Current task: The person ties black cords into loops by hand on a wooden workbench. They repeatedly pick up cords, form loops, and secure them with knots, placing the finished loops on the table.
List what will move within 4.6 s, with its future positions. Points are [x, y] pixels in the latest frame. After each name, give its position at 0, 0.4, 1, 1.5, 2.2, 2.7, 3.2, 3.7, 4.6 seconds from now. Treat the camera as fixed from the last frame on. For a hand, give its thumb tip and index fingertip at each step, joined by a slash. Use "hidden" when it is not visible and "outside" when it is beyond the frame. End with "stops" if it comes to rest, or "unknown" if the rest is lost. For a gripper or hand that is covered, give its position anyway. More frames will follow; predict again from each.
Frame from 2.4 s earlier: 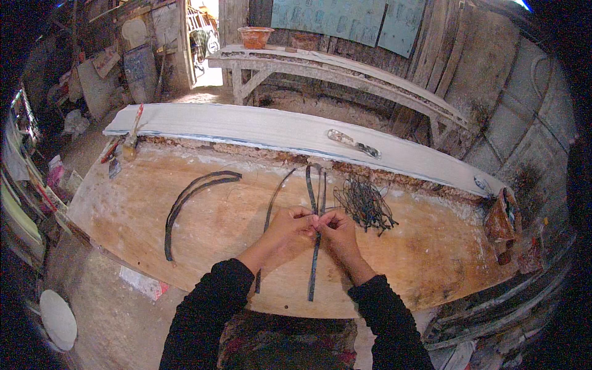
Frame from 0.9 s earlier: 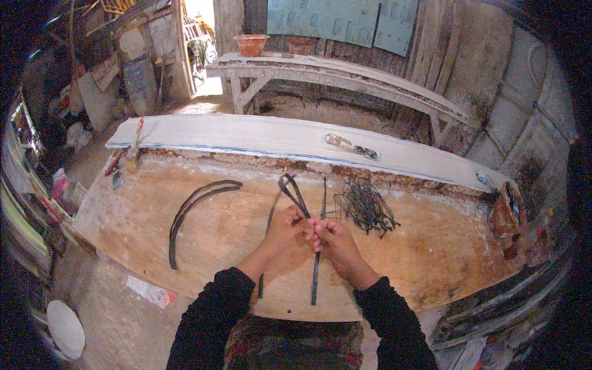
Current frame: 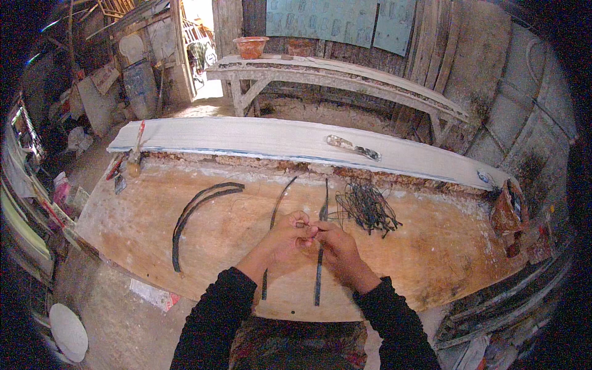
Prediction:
black rubber cord: [309, 227] [321, 225] [327, 217] [322, 226] [326, 217] [320, 227] [320, 234] [319, 230] [322, 237]
left hand: [313, 227]/[308, 223] [318, 228]/[313, 216] [319, 228]/[319, 219] [319, 229]/[316, 220] [321, 228]/[316, 212] [317, 226]/[313, 215] [317, 227]/[317, 223] [318, 227]/[319, 220] [313, 225]/[312, 224]
right hand: [315, 247]/[315, 237] [325, 233]/[326, 229] [324, 230]/[325, 229] [325, 224]/[326, 226] [324, 228]/[323, 225] [323, 228]/[324, 227] [328, 227]/[325, 225] [328, 226]/[325, 226] [327, 229]/[332, 223]

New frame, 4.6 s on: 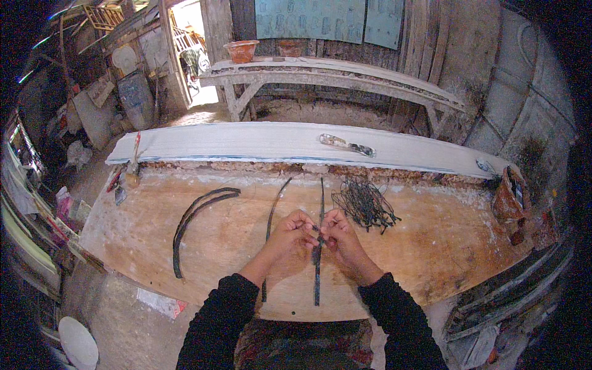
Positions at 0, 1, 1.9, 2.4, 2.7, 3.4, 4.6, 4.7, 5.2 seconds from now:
black rubber cord: [319, 237] [308, 245] [315, 230] [314, 226] [313, 223] [312, 216] [295, 230] [296, 232] [323, 231]
left hand: [310, 225]/[309, 224] [316, 236]/[316, 231] [310, 231]/[305, 212] [312, 224]/[312, 226] [304, 217]/[305, 220] [299, 214]/[290, 219] [284, 209]/[281, 204] [286, 211]/[283, 206] [311, 236]/[311, 233]
right hand: [323, 228]/[328, 222] [320, 230]/[325, 229] [328, 222]/[332, 220] [327, 221]/[333, 206] [330, 219]/[328, 214] [341, 218]/[333, 209] [310, 253]/[309, 252] [310, 256]/[307, 254] [328, 223]/[329, 221]

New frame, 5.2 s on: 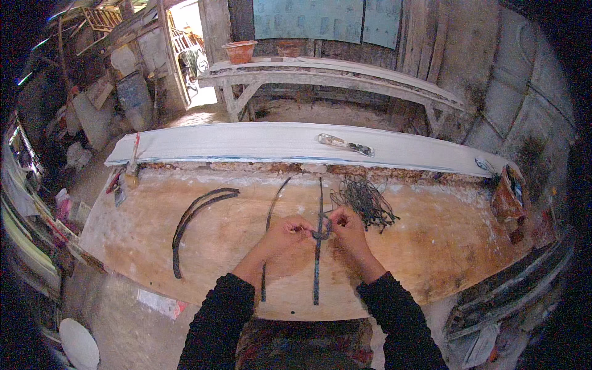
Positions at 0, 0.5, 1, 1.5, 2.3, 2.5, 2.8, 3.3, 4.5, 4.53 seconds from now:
black rubber cord: [322, 230] [314, 216] [294, 233] [326, 237] [292, 232] [295, 234] [313, 223] [337, 237] [292, 242] [292, 243]
left hand: [310, 236]/[311, 232] [298, 219]/[291, 219] [285, 209]/[281, 209] [314, 250]/[314, 246] [285, 209]/[284, 208] [284, 214]/[284, 212] [298, 225]/[300, 222] [331, 263]/[331, 261] [295, 220]/[292, 221] [295, 220]/[292, 221]
right hand: [327, 222]/[328, 221] [338, 213]/[340, 211] [304, 256]/[304, 254] [329, 220]/[337, 223] [308, 251]/[305, 253] [303, 255]/[303, 252] [321, 230]/[329, 231] [338, 211]/[340, 208] [295, 271]/[291, 266] [295, 271]/[292, 265]

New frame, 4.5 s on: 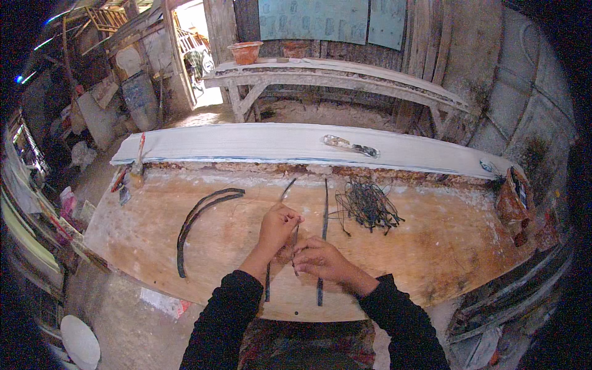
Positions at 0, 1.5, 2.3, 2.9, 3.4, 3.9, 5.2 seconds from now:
black rubber cord: [295, 241] [305, 214] [321, 224] [340, 233] [303, 218] [304, 231] [315, 207]
left hand: [298, 218]/[296, 219] [290, 208]/[288, 209] [315, 230]/[313, 227] [336, 257]/[333, 253] [288, 205]/[284, 205] [296, 214]/[294, 214] [295, 203]/[298, 206]
right hand: [298, 269]/[295, 264] [325, 226]/[329, 226] [329, 222]/[333, 221] [342, 208]/[343, 206] [321, 231]/[321, 231] [311, 250]/[313, 249] [339, 210]/[341, 209]

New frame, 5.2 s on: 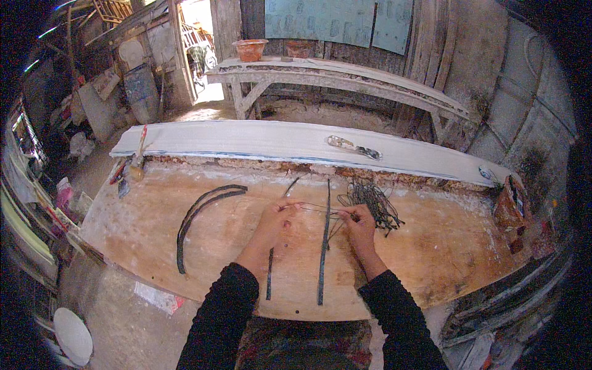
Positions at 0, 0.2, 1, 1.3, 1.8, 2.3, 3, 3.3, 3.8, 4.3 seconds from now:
black rubber cord: [318, 209] [310, 210] [310, 211] [365, 213] hidden hidden hidden hidden hidden hidden
black rubber cord: [325, 242] [325, 242] [325, 242] [325, 242] [324, 241] [325, 238] [310, 216] [311, 213] [320, 200] [326, 181]
left hand: [300, 205]/[302, 208] [290, 199]/[292, 202] [292, 202]/[290, 204] [322, 233]/[315, 227] [327, 243]/[323, 234] [324, 246]/[322, 238] [288, 203]/[287, 199] [280, 199]/[280, 195] [280, 204]/[278, 201] [317, 226]/[317, 223]
right hand: [342, 213]/[343, 212] [331, 221]/[333, 223] [336, 226]/[342, 229] [370, 205]/[373, 207] [333, 229]/[330, 221] [341, 228]/[338, 225] [332, 229]/[334, 227] [344, 224]/[346, 230] [387, 203]/[382, 199] [332, 224]/[332, 224]

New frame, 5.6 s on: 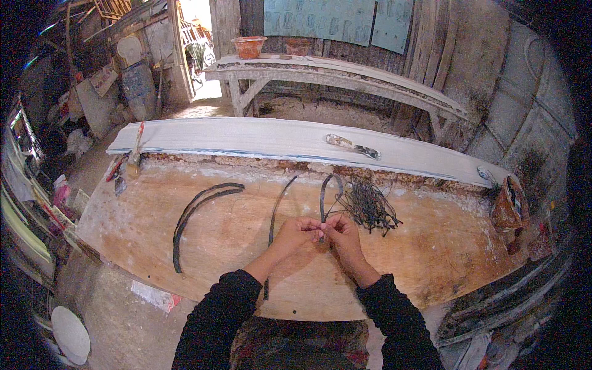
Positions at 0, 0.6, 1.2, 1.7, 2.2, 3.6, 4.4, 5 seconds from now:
black rubber cord: [329, 191] [312, 190] [311, 194] [300, 195] [296, 193] [326, 216] [328, 212] [323, 221]
left hand: [322, 233]/[324, 227] [313, 221]/[315, 217] [311, 217]/[315, 218] [315, 219]/[314, 223] [312, 218]/[312, 217] [316, 227]/[313, 223] [317, 224]/[312, 211] [321, 227]/[311, 213]
right hand: [323, 226]/[327, 225] [323, 231]/[322, 226] [317, 238]/[319, 232] [330, 223]/[333, 227] [322, 228]/[317, 226] [323, 242]/[318, 234] [327, 234]/[327, 229] [327, 223]/[327, 226]

